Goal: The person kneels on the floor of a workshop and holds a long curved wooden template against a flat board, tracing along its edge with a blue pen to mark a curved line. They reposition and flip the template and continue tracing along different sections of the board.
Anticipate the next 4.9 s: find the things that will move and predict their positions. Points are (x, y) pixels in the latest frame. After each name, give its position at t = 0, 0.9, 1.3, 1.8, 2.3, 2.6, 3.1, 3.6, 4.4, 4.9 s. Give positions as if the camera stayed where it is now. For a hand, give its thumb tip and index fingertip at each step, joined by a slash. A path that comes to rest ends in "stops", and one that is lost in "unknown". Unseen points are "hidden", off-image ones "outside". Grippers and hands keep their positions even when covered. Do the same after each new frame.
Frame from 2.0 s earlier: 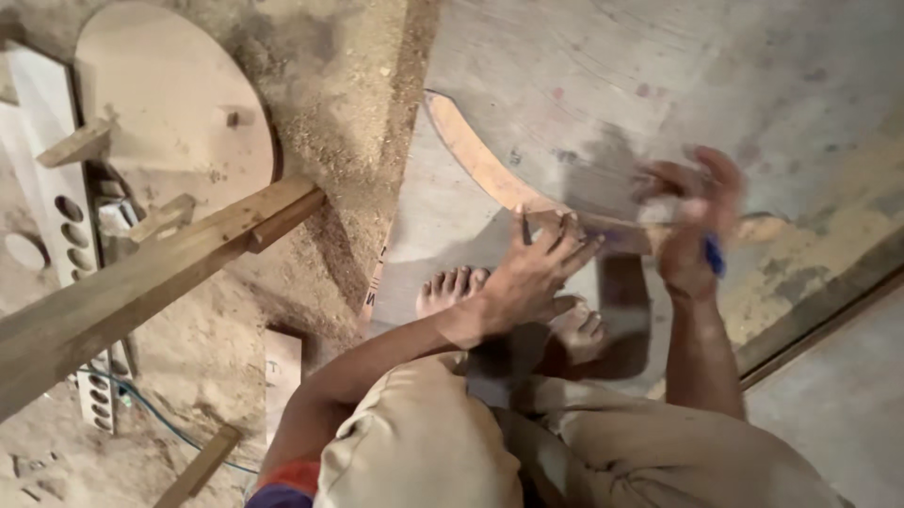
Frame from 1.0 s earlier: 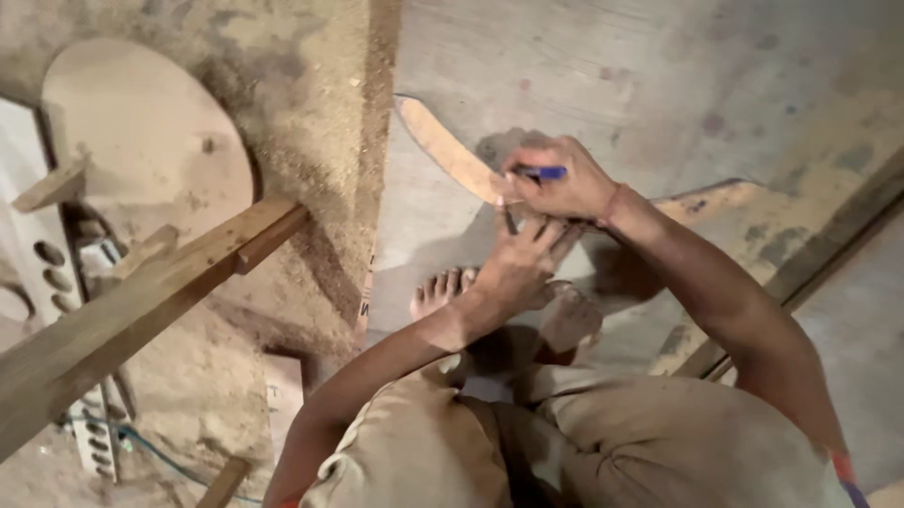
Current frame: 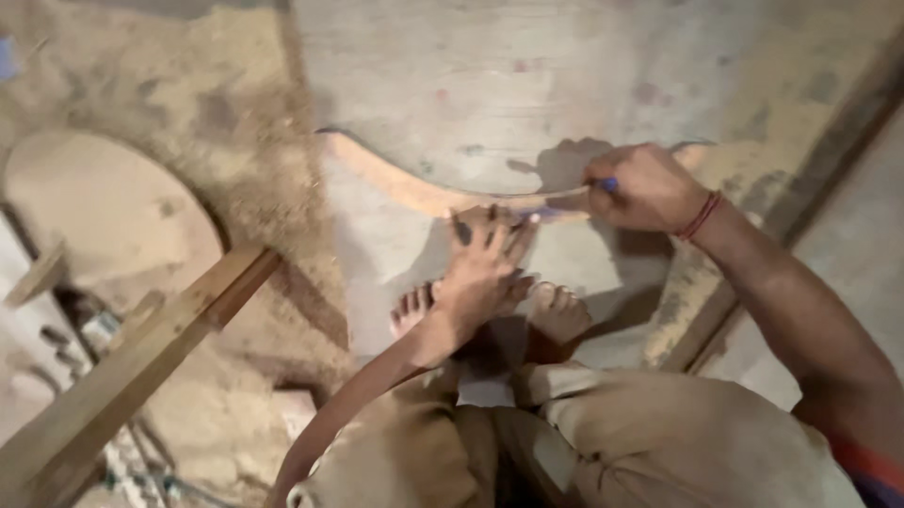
curved wooden template: (494, 206) (512, 206) (501, 206) (500, 207) (499, 211) (493, 214) (496, 210) (523, 201) (545, 191) (516, 200)
blue pen: (602, 185) (448, 162) (637, 159) (797, 107) (829, 154) (787, 138) (726, 244) (614, 263) (339, 189) (518, 278)
left hand: (530, 283)/(532, 217) (531, 283)/(530, 214) (528, 280)/(530, 217) (529, 284)/(533, 219) (528, 284)/(529, 221) (525, 286)/(528, 224) (509, 262)/(531, 215) (523, 214)/(512, 187) (565, 198)/(558, 176) (544, 218)/(527, 195)
right hand: (600, 191)/(597, 187) (418, 169)/(418, 165) (626, 176)/(620, 170) (735, 139)/(741, 128) (749, 144)/(754, 143) (717, 143)/(718, 135) (689, 221)/(671, 190) (598, 235)/(593, 213) (350, 176)/(326, 154) (510, 256)/(503, 233)

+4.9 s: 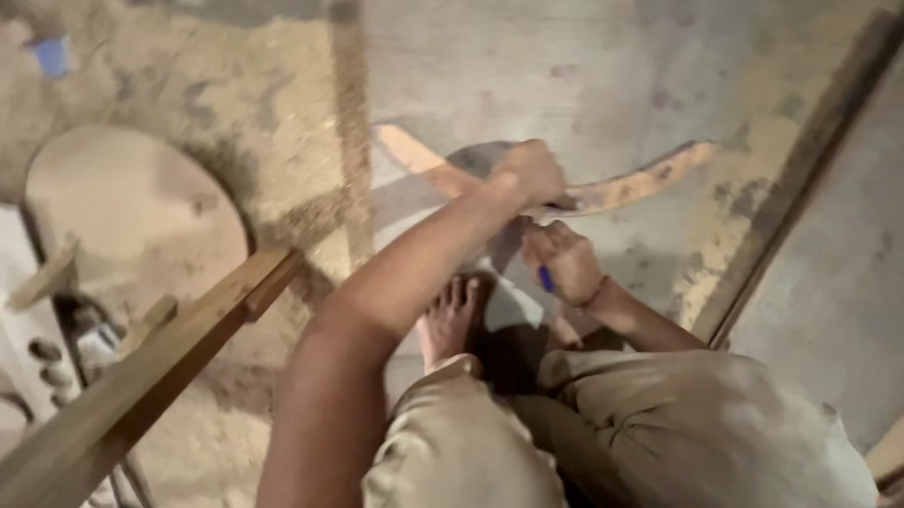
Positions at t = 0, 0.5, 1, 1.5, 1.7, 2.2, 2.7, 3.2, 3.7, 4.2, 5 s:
curved wooden template: (540, 200) (538, 205) (536, 206) (533, 204) (539, 205) (532, 207) (527, 252) (533, 245) (534, 242) (541, 237) (541, 236)
blue pen: (544, 272) (741, 199) (654, 240) (622, 262) (716, 215) (715, 198) (689, 250) (696, 242) (692, 240) (695, 234) (696, 234)
left hand: (568, 215)/(549, 196) (548, 201)/(552, 190) (528, 188)/(569, 209) (523, 188)/(562, 192) (463, 158)/(477, 127) (404, 165)/(358, 121) (415, 219)/(359, 176) (416, 217)/(358, 175) (415, 215)/(363, 175) (422, 207)/(371, 166) (420, 208)/(368, 165)
right hand: (536, 251)/(529, 229) (721, 173)/(724, 168) (650, 217)/(658, 205) (609, 235)/(613, 224) (715, 182)/(730, 165) (690, 170)/(722, 150) (679, 219)/(705, 200) (684, 211)/(712, 190) stops

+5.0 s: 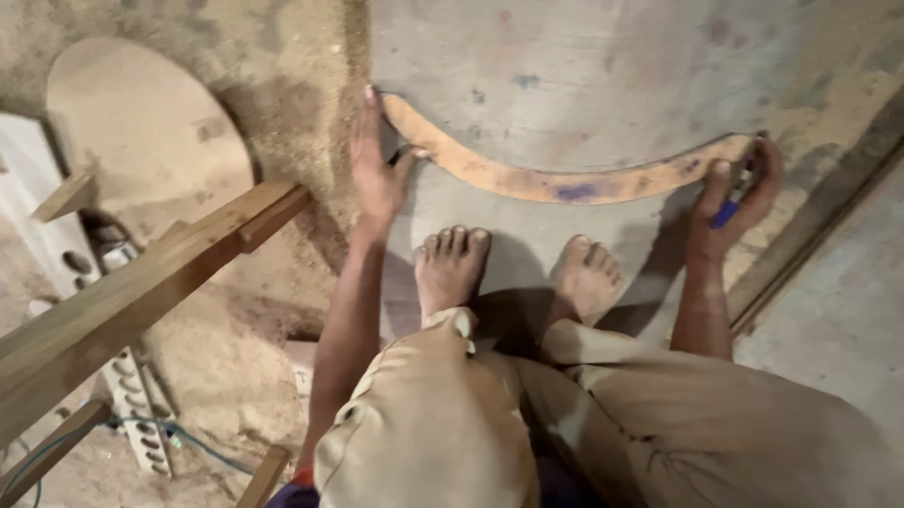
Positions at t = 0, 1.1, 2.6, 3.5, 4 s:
curved wooden template: (554, 186) (545, 188) (555, 195) (548, 188) (529, 186)
blue pen: (734, 198) (733, 197) (490, 77) (541, 156) (724, 133)
left hand: (426, 147)/(371, 93) (420, 151)/(359, 94) (572, 272)/(559, 217) (557, 271)/(568, 204) (557, 269)/(570, 198)
right hand: (724, 163)/(764, 142) (714, 168)/(767, 140) (447, 93)/(442, 82) (516, 165)/(513, 158) (706, 149)/(695, 142)

